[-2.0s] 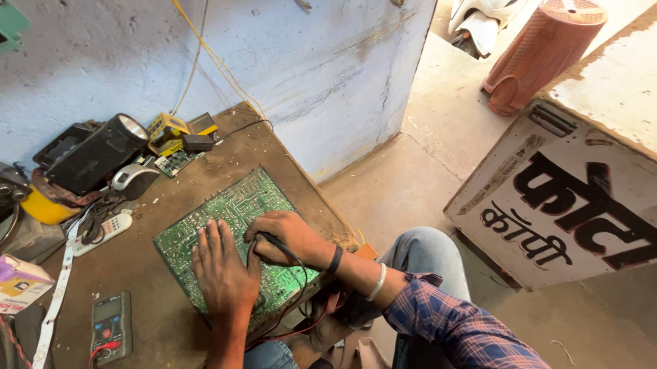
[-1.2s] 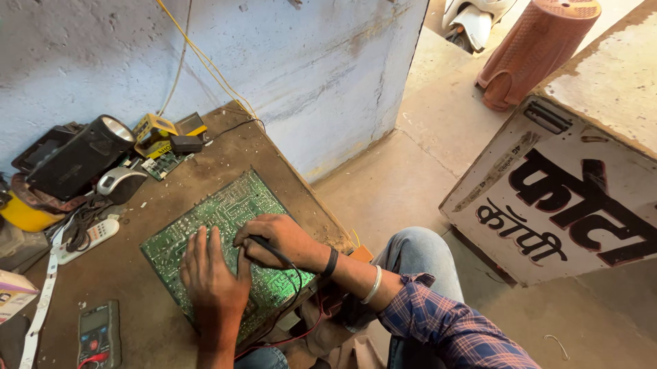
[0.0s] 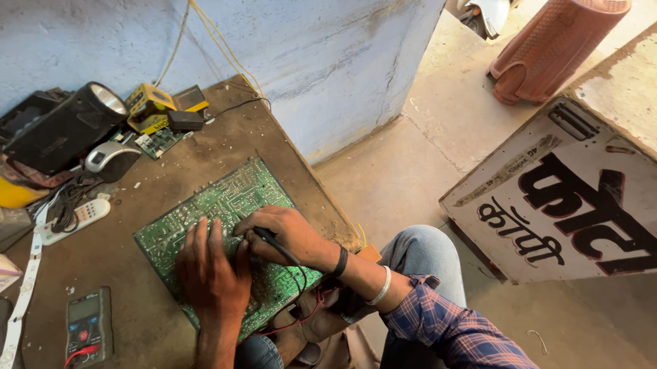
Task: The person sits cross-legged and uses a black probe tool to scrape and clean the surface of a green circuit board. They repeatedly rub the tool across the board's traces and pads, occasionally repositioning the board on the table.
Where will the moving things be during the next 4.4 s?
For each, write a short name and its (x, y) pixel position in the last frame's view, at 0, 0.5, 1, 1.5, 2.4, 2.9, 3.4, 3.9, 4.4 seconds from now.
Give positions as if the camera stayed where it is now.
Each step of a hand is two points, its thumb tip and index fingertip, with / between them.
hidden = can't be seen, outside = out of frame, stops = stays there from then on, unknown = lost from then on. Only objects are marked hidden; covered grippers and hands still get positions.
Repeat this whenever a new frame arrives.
black multimeter probe: (271, 241) (268, 237) (266, 245) (267, 247) (307, 190) (301, 246) (308, 246) (305, 254) (306, 256)
right hand: (246, 241)/(234, 231) (244, 245)/(231, 228) (246, 250)/(244, 232) (244, 255)/(238, 226) (305, 168)/(274, 184) (275, 247)/(274, 241) (280, 252)/(282, 249) (278, 258)/(276, 254) (279, 261)/(277, 258)

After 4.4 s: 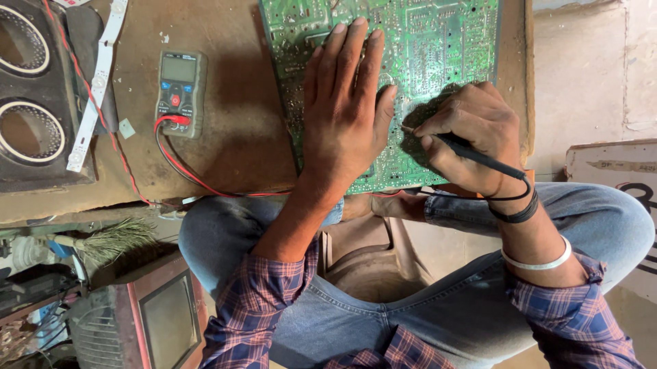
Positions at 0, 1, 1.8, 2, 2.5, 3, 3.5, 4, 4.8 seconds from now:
right hand: (428, 137)/(428, 132) (425, 138)/(425, 133) (428, 137)/(427, 133) (427, 139)/(425, 136) (427, 140)/(424, 137) (424, 147)/(422, 142) stops

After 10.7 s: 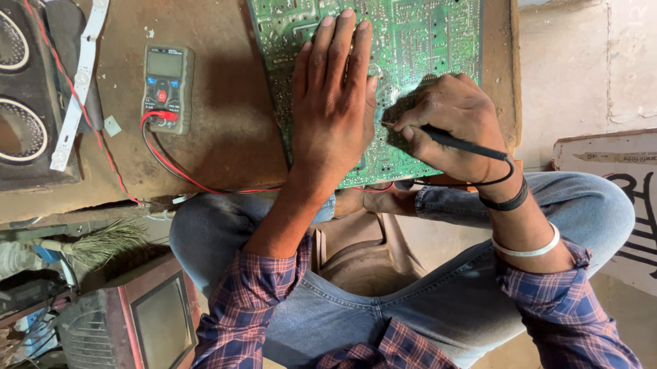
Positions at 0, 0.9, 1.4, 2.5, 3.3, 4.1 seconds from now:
black multimeter probe: (452, 141) (451, 127) (473, 146) (464, 145) (462, 145) (467, 144)
right hand: (406, 133)/(403, 131) (416, 116)/(425, 100) (438, 129)/(428, 128) (425, 132)/(415, 129) stops

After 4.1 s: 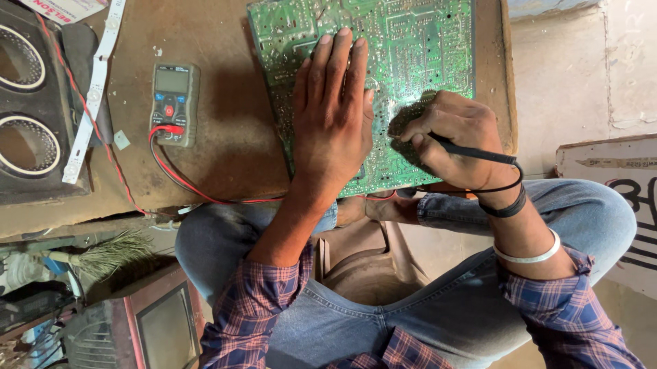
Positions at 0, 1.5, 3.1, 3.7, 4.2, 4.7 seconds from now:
black multimeter probe: (460, 151) (473, 145) (473, 147) (463, 147) (470, 129) (448, 125)
right hand: (418, 138)/(410, 135) (434, 126)/(426, 126) (435, 136)/(425, 131) (429, 125)/(423, 124) (431, 103)/(432, 95) (411, 105)/(415, 99)

